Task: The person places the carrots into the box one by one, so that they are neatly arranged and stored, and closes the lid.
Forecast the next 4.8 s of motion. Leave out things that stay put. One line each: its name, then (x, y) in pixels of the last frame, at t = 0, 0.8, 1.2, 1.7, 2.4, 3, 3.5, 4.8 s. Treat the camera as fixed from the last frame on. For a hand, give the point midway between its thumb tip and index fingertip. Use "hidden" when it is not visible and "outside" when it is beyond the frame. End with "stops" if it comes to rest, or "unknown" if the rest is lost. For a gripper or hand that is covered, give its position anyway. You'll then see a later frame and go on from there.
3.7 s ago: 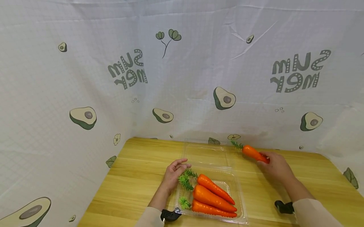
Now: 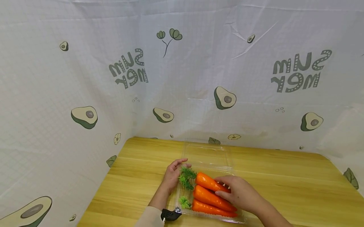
clear plastic clamshell box: (210, 192) (210, 192) (210, 192) (211, 192) (210, 192) (209, 194) (209, 196) (209, 184)
right hand: (221, 191) (234, 171) (243, 167) (242, 170) (240, 169) (240, 173) (241, 176) (239, 165)

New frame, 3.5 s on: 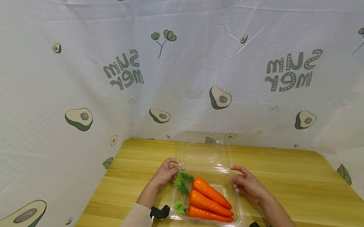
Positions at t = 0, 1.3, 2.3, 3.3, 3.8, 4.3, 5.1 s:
clear plastic clamshell box: (206, 195) (206, 183) (206, 179) (207, 179) (207, 180) stops
left hand: (186, 167) (186, 158) (187, 156) (185, 156) (185, 158) (181, 166) (179, 192)
right hand: (238, 174) (236, 163) (235, 162) (236, 162) (241, 164) (244, 175) (242, 190)

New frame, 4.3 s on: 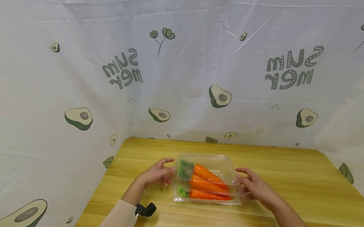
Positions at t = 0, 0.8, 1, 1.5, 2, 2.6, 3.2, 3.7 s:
clear plastic clamshell box: (206, 179) (205, 180) (204, 176) (203, 166) stops
left hand: (181, 165) (179, 191) (181, 186) (183, 177) stops
right hand: (245, 173) (242, 189) (241, 185) (239, 179) stops

